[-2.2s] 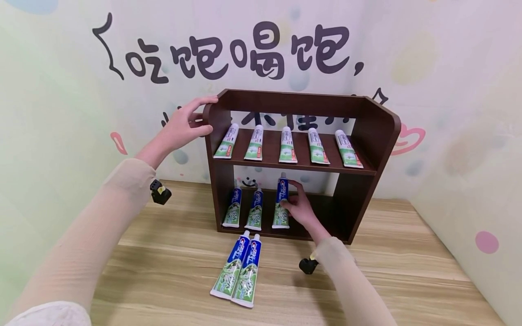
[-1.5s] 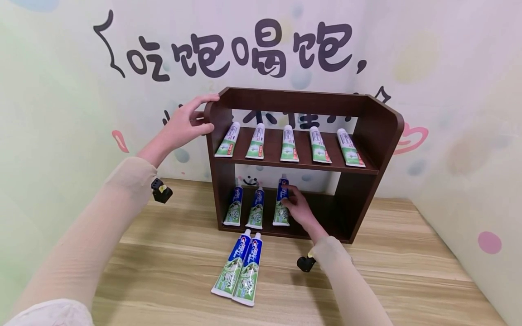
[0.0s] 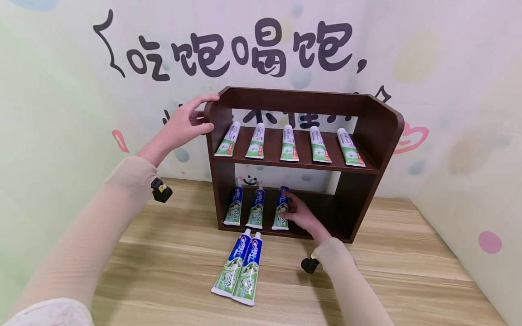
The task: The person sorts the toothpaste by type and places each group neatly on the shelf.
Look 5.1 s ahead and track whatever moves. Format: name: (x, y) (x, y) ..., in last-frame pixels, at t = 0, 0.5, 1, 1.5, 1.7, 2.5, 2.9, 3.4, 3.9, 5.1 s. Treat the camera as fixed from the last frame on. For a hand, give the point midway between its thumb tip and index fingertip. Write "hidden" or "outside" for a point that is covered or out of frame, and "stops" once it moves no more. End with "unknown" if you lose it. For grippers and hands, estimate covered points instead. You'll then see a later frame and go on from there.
right hand: (280, 201) (280, 203) (279, 204) (281, 206) (281, 206) (280, 206) (280, 206) (280, 201) (278, 200) (257, 217)

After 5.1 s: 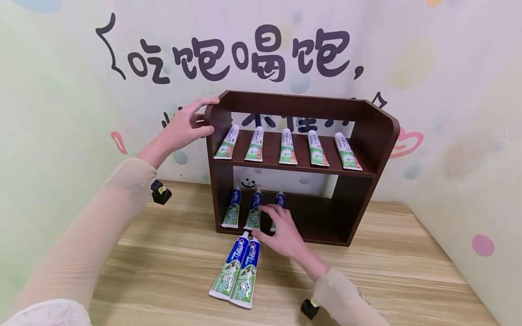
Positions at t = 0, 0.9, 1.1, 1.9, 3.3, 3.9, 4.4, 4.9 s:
blue and green toothpaste tube: (247, 273) (247, 273) (247, 273) (249, 273) (272, 283) (272, 281) (269, 281) (265, 281)
right hand: (256, 219) (242, 248) (241, 254) (244, 258) (264, 267) (272, 269) (265, 271) (261, 272)

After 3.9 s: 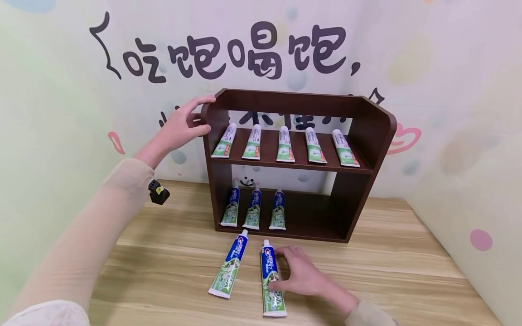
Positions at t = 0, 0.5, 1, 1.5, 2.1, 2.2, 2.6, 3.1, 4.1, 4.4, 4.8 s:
blue and green toothpaste tube: (272, 279) (268, 280) (264, 279) (272, 276) (282, 252) (284, 248) (291, 234) (298, 222) (302, 202) stops
right hand: (271, 267) (264, 269) (260, 270) (268, 266) (280, 243) (281, 239) (289, 226) (297, 213) (305, 196) stops

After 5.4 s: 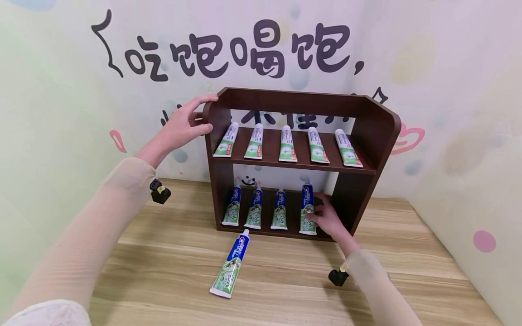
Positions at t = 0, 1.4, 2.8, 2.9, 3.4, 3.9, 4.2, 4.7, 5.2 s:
right hand: (309, 203) (308, 209) (308, 214) (308, 214) (307, 214) (308, 213) (308, 213) (309, 209) (307, 198)

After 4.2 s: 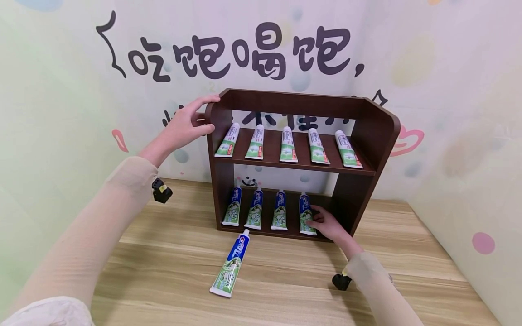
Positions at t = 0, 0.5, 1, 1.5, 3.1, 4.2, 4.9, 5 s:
right hand: (308, 213) (309, 210) (307, 199) (294, 194) (246, 220) (236, 240) (235, 245) (235, 245)

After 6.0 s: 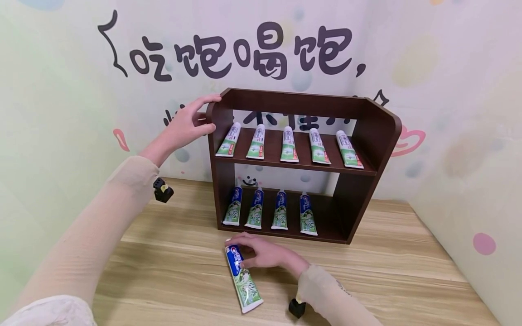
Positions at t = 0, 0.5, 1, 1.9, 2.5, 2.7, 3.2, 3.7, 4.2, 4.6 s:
right hand: (232, 254) (231, 253) (235, 254) (229, 266) (231, 266) (232, 266) (235, 265) (236, 265) (236, 264) (238, 259)

